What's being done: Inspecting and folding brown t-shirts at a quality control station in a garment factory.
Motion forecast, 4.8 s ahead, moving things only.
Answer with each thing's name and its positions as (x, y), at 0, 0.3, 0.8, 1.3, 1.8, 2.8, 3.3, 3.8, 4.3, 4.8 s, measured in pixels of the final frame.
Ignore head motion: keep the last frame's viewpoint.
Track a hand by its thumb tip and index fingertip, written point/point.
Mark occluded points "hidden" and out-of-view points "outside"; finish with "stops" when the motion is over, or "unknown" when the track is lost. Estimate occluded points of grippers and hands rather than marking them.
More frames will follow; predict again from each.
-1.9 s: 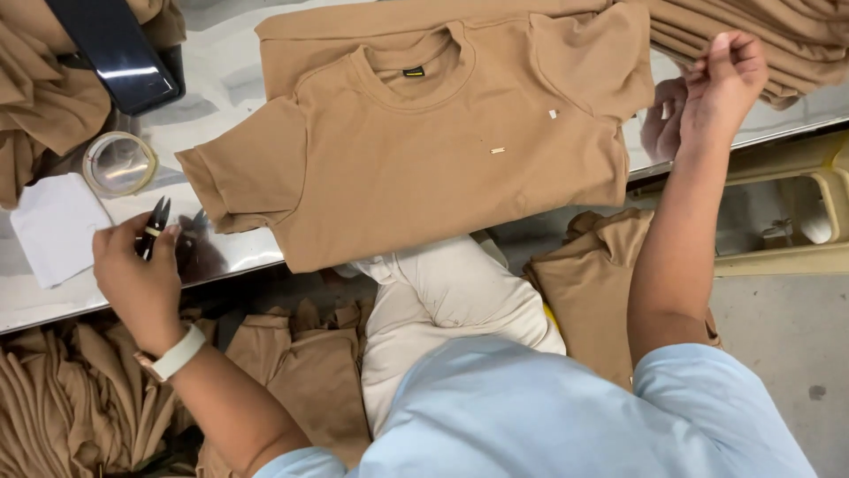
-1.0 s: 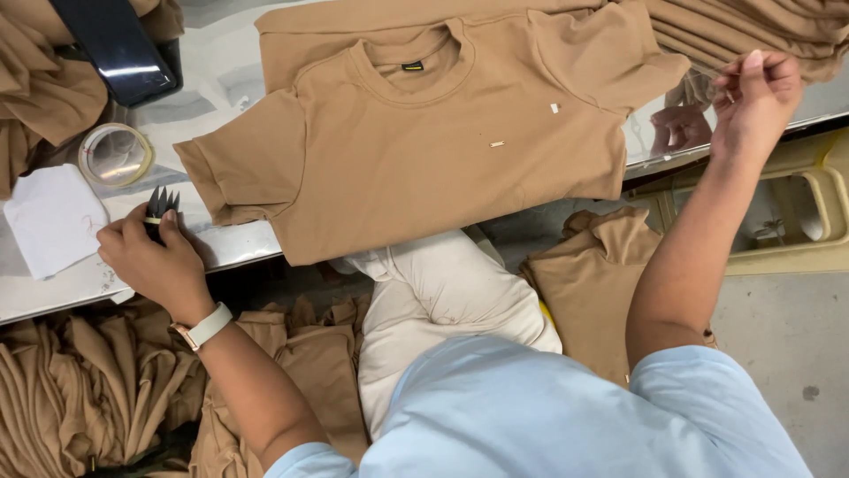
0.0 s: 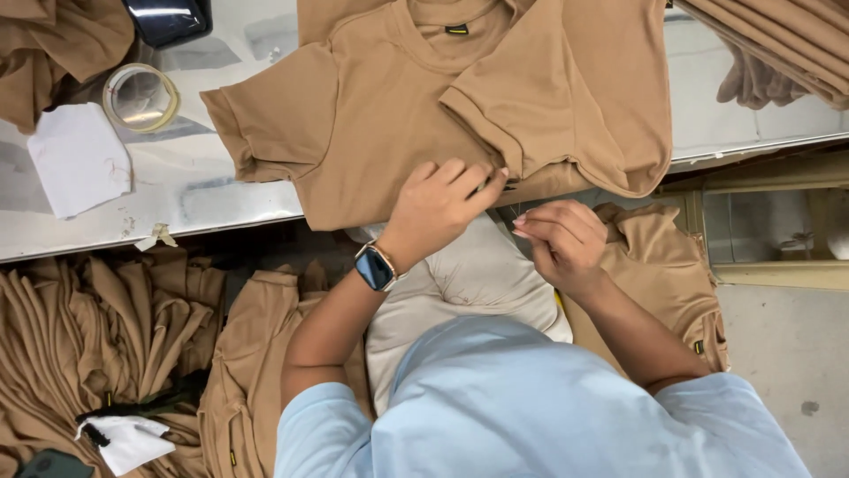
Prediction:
brown t-shirt: (464, 104) (466, 104) (468, 104) (465, 106) (463, 110) (460, 108) (463, 110) (463, 112) (472, 99) (442, 103)
black thread snips: (488, 185) (513, 179) (514, 187) (474, 170) (495, 168) (485, 152) (494, 166) (481, 160) (478, 146) (467, 167)
left hand: (490, 188)/(501, 177) (503, 181)/(505, 176) (502, 192)/(510, 181) (474, 180)/(469, 161) (491, 178)/(487, 160) (486, 162)/(479, 152) (510, 182)/(486, 165) (473, 178)/(474, 158) (468, 168)/(467, 143) (475, 181)/(465, 159)
right hand: (516, 224)/(518, 225) (514, 236)/(514, 238) (515, 245)/(514, 244) (525, 262)/(527, 254) (516, 176)/(523, 174) (545, 176)/(552, 173) (557, 150)/(545, 167) (559, 157)/(560, 157) (534, 176)/(539, 174) (543, 175)/(543, 174)

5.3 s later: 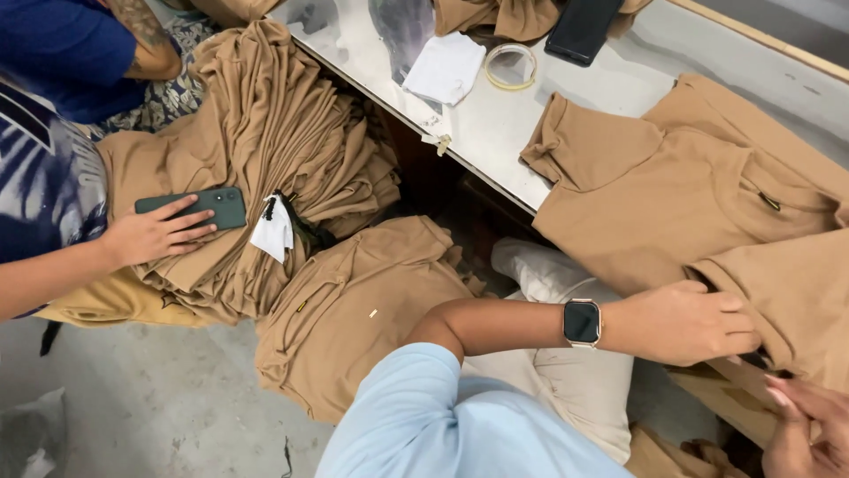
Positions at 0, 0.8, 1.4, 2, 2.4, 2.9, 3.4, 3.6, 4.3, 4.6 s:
brown t-shirt: (723, 226) (756, 254) (761, 249) (747, 245) (759, 243) (751, 235) stops
black thread snips: (753, 358) (782, 357) (743, 347) (633, 255) (641, 258) (666, 277) (666, 286) (652, 256) (652, 245) (635, 230)
left hand: (742, 343)/(736, 338) (758, 360)/(785, 345) (747, 331)/(755, 336) (654, 266)/(657, 256) (635, 258)/(647, 250) (669, 290)/(659, 264) (665, 303)/(664, 277) (654, 268)/(646, 247) (660, 254)/(639, 247) (648, 236)/(636, 238)
right hand: (780, 376)/(774, 383) (792, 412)/(783, 415) (704, 373)/(698, 376) (767, 302)/(758, 308) (731, 273)/(725, 282) (737, 241)/(728, 246) (744, 241)/(732, 244) (754, 248)/(736, 252) (797, 284)/(762, 283) (780, 313)/(740, 322)

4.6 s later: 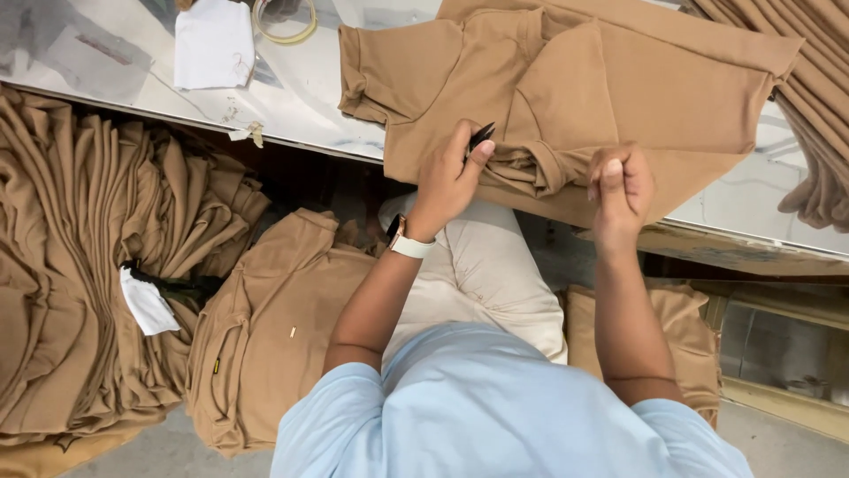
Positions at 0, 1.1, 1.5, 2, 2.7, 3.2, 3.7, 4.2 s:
black thread snips: (478, 138) (490, 171) (461, 168) (467, 173) (519, 217) (478, 205) (521, 218) (475, 187)
left hand: (489, 140)/(483, 145) (516, 177)/(511, 141) (484, 162)/(499, 149) (475, 157)/(492, 121) (532, 194)/(543, 179) (494, 190)/(494, 181) (517, 214)/(529, 179) (495, 182)/(502, 181)
right hand: (617, 160)/(595, 181) (620, 180)/(599, 169) (638, 179)/(626, 190) (636, 178)/(622, 156) (531, 195)/(562, 144) (614, 184)/(611, 143) (642, 220)/(633, 207) (622, 199)/(601, 176)

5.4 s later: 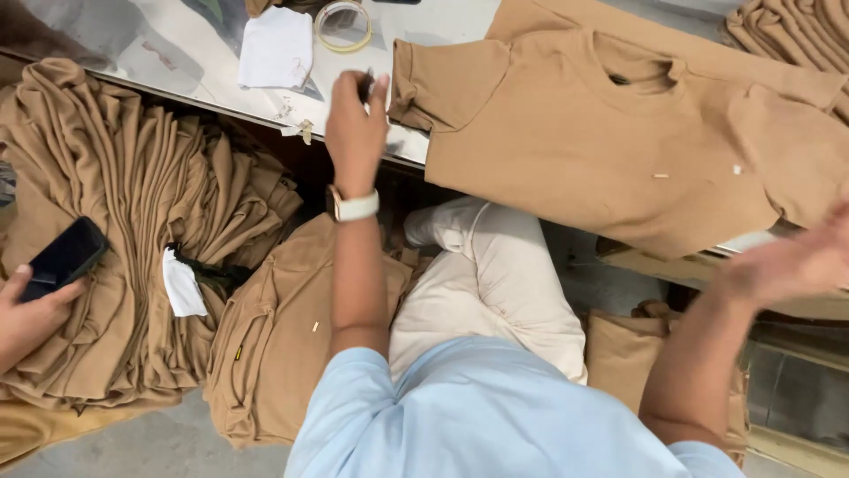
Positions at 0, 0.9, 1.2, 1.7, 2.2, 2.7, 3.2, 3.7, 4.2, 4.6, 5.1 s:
brown t-shirt: (624, 139) (624, 139) (659, 132) (649, 138) (645, 133) (641, 136) (643, 141) (644, 139) (649, 138) stops
black thread snips: (367, 90) (436, 89) (413, 102) stops
left hand: (388, 76)/(376, 86) (435, 103)/(430, 81) (472, 98)/(488, 71) (530, 130)/(538, 123) (558, 207)/(543, 155) (562, 207)/(542, 162) (557, 215)/(544, 165) (563, 211)/(547, 165) (536, 185)/(539, 176) (528, 191)/(535, 179) (543, 206)/(547, 182)
right hand: (821, 193)/(801, 183) (671, 104)/(680, 86) (549, 223)/(539, 191) (603, 152)/(595, 147) (566, 176)/(566, 169) (706, 220)/(668, 239) (570, 183)/(570, 187) (640, 174)/(641, 181) (650, 196)/(633, 193) (648, 197)/(634, 196) (564, 219)/(590, 198)

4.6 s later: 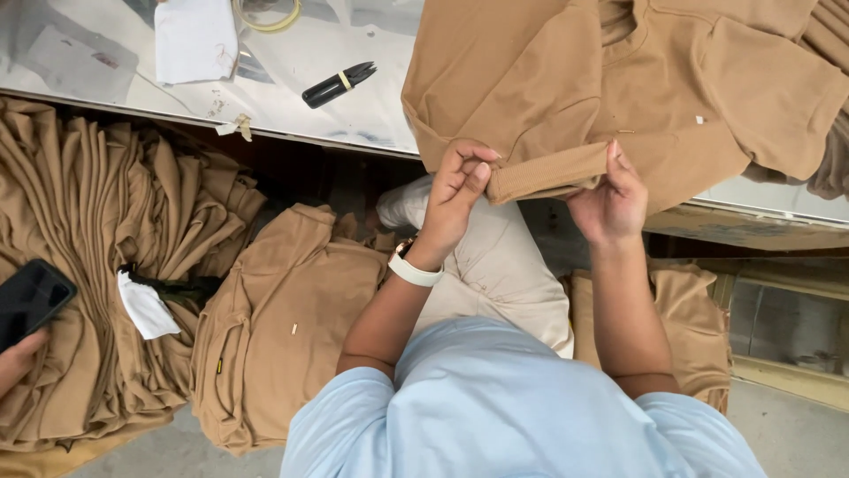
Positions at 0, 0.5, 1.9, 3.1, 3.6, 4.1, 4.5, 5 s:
brown t-shirt: (604, 93) (606, 98) (596, 100) (643, 89) (583, 71) (581, 79) stops
left hand: (483, 164)/(489, 149) (500, 178)/(501, 152) (460, 187)/(452, 156) outside (363, 7)/(365, 1) (407, 155)/(401, 120) (416, 142)/(425, 144) (406, 125)/(402, 119)
right hand: (614, 153)/(598, 154) (521, 192)/(545, 165) (579, 210)/(579, 205) unknown

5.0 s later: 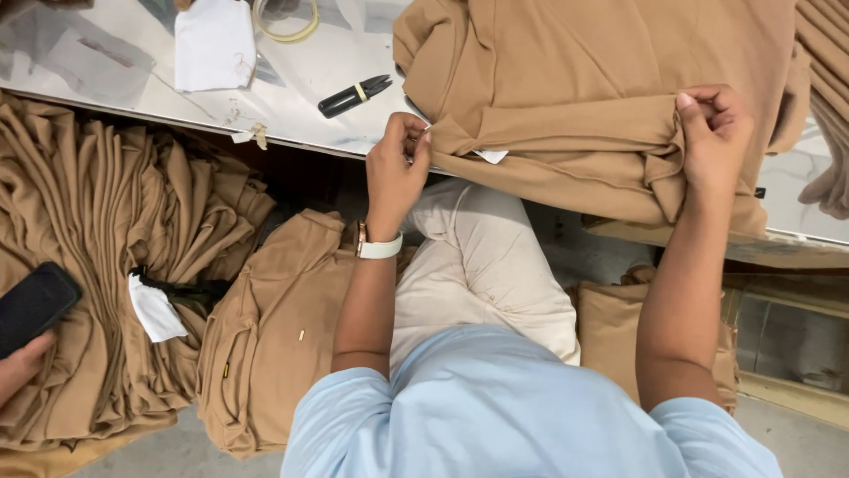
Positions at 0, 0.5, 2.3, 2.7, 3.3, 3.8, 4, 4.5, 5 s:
brown t-shirt: (597, 100) (586, 105) hidden (608, 202) (549, 296) outside outside (639, 67) (586, 75)
left hand: (424, 137)/(420, 132) (368, 133)/(370, 125) unknown
right hand: (688, 95)/(687, 95) (746, 154)/(725, 165) unknown

